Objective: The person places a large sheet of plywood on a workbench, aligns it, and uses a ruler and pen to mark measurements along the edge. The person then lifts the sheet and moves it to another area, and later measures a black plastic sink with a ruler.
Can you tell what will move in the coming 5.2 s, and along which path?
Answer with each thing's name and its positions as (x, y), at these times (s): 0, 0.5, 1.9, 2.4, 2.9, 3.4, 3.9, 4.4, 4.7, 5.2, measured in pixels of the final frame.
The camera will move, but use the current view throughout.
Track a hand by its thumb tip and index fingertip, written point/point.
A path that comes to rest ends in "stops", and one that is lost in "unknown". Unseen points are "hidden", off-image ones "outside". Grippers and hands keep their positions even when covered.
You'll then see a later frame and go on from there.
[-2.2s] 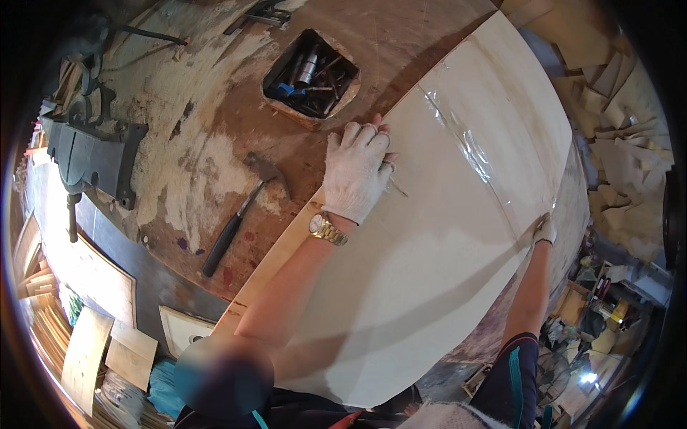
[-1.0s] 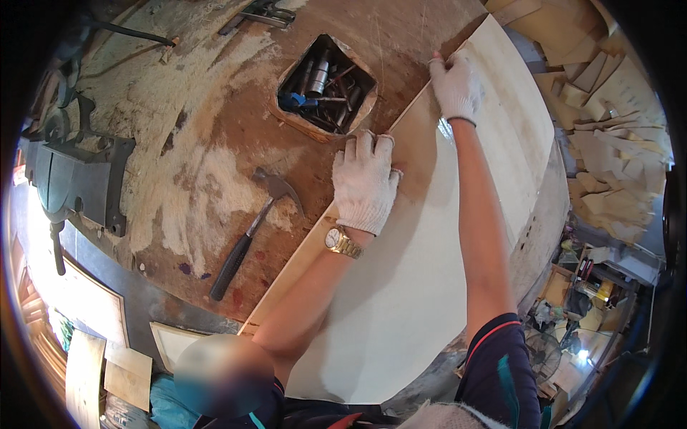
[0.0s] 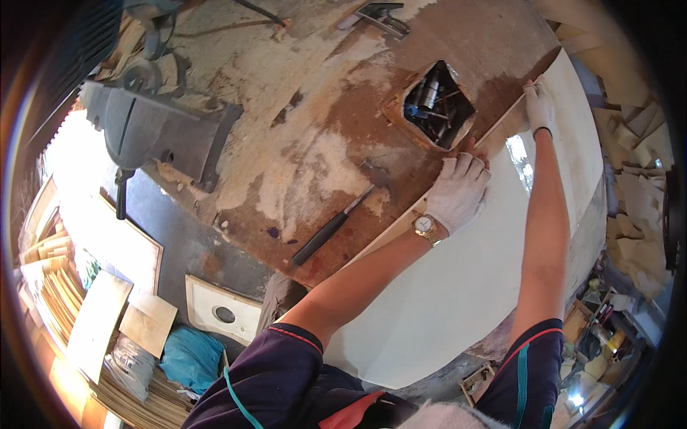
large pale sheet with taped seam: (488, 231) (489, 246) (442, 292) (423, 310) (439, 303) (430, 304) (428, 310) (428, 310) (423, 315) (426, 317)
left hand: (485, 193)/(485, 169) (483, 202)/(485, 161) (473, 180)/(477, 148) (294, 310)/(290, 291) (298, 294)/(288, 280) (301, 291)/(293, 282) (294, 287)/(286, 277) (294, 291)/(289, 276) (303, 320)/(318, 316) (310, 321)/(313, 318)
right hand: (530, 80)/(533, 82) (354, 205)/(347, 198) (360, 318)/(384, 304) (364, 349)/(378, 344) (406, 360)/(410, 356) (409, 357)/(408, 355) (405, 363)/(402, 362) (405, 363)/(407, 362) (396, 366)/(403, 361) (396, 367)/(401, 366)

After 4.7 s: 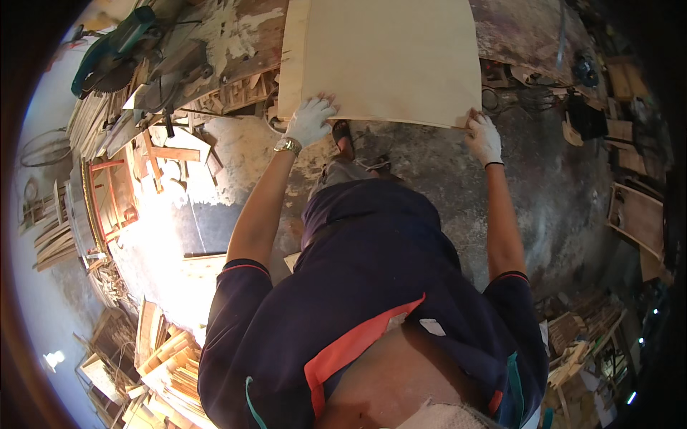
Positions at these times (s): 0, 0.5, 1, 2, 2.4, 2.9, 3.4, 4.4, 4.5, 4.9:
large pale sheet with taped seam: (386, 34) (392, 35) (393, 38) (386, 2) outside outside outside (389, 2) stops
left hand: (328, 122)/(333, 107) (334, 119)/(334, 114) (333, 118)/(330, 112) (341, 128)/(343, 112) (353, 133)/(352, 118) (336, 55)/(331, 47) outside stops
right hand: (472, 133)/(472, 121) (472, 132)/(476, 127) (473, 134)/(477, 130) (350, 91)/(344, 70) (347, 62)/(343, 38) (340, 54)/(340, 29) (332, 54)/(334, 29) (473, 28)/(487, 35) stops

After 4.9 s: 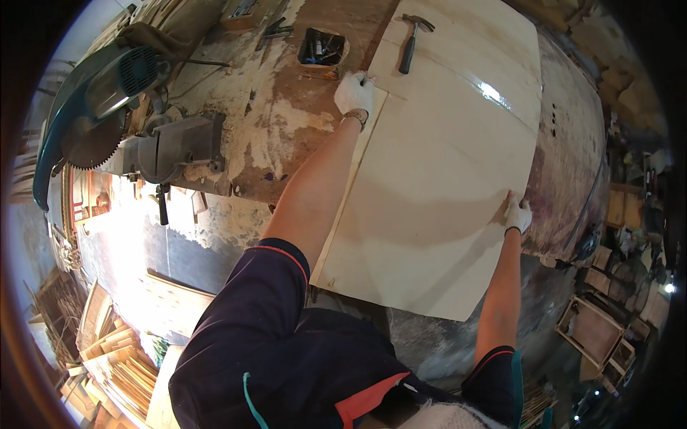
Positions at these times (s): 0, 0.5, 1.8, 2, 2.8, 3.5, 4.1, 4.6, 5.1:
large pale sheet with taped seam: (449, 139) (447, 139) (451, 133) (450, 132) (439, 139) (433, 212) (429, 215) (432, 211) (432, 209)
left hand: (373, 79)/(363, 76) (373, 81)/(364, 76) (390, 44)/(381, 37) (391, 43)/(383, 34) (384, 219)/(389, 188) (337, 288)/(338, 269) (371, 294)/(387, 277) (334, 279)/(337, 263) (305, 261)/(316, 252)
right hand: (512, 194)/(520, 197) (496, 185)/(515, 182) (440, 172)/(458, 162) (441, 170)/(460, 162) (441, 158)/(464, 149) (400, 296)/(404, 280) (424, 300)/(433, 287) (459, 297)/(469, 294) (462, 294)/(465, 291)

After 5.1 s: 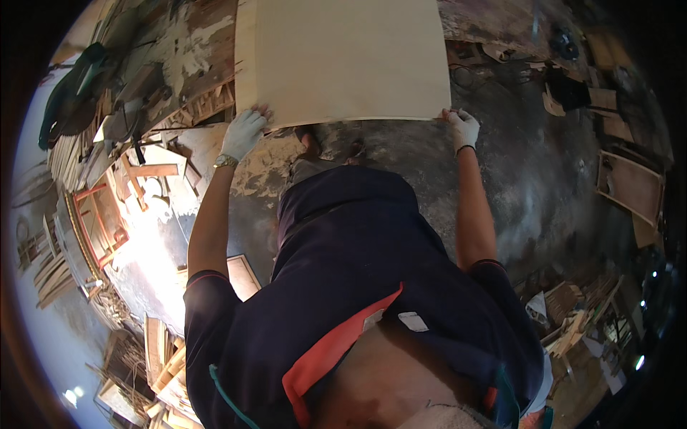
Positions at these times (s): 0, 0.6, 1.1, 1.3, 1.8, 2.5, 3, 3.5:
large pale sheet with taped seam: (346, 30) outside outside outside outside outside outside outside
left hand: (261, 131)/(266, 117) (270, 128)/(267, 121) (270, 129)/(268, 121) (269, 128)/(266, 121) (270, 128)/(269, 120) (273, 131)/(275, 125) (279, 138)/(282, 128) (279, 142)/(281, 135)
right hand: (445, 111)/(450, 112) (450, 112)/(453, 114) (450, 110)/(453, 110) (454, 112)/(456, 112) (450, 105)/(457, 102) (297, 70)/(286, 51) (288, 23)/(280, 5) (286, 7)/outside

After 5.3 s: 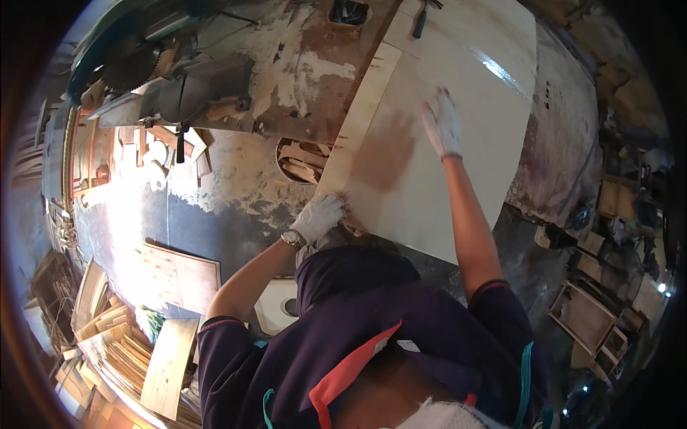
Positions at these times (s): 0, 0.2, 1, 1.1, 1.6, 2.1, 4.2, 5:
large pale sheet with taped seam: (456, 107) (460, 112) (451, 95) (451, 94) (452, 94) (452, 93) (459, 106) (456, 100)
left hand: (335, 224)/(340, 217) (336, 213)/(343, 205) (327, 204)/(332, 197) (330, 204)/(334, 197) (329, 203)/(332, 196) (329, 204)/(333, 198) (385, 203)/(373, 176) (418, 178)/(424, 189)
right hand: (424, 105)/(438, 88) (476, 179)/(493, 179) (484, 195)/(489, 193) stops

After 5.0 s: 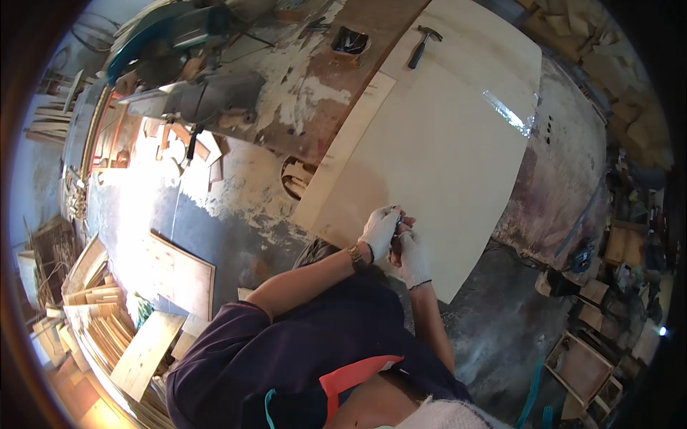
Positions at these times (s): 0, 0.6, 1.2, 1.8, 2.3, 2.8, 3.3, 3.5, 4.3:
blue and white marker pen: (398, 227) (443, 158) (422, 84) (397, 84) (397, 85) (399, 86) (417, 94) stops
left hand: (397, 205)/(402, 216) (344, 88)/(349, 94) (387, 76)/(377, 79) (384, 75)/(379, 77) (384, 75)/(379, 77) (384, 76)/(379, 78) (384, 76)/(378, 78) (384, 75)/(377, 78) (389, 217)/(381, 192)
right hand: (400, 225)/(392, 229) (438, 163)/(442, 155) (417, 77)/(411, 80) (389, 82)/(391, 84) (389, 84)/(392, 83) (391, 84)/(394, 83) (407, 92)/(408, 93) stops

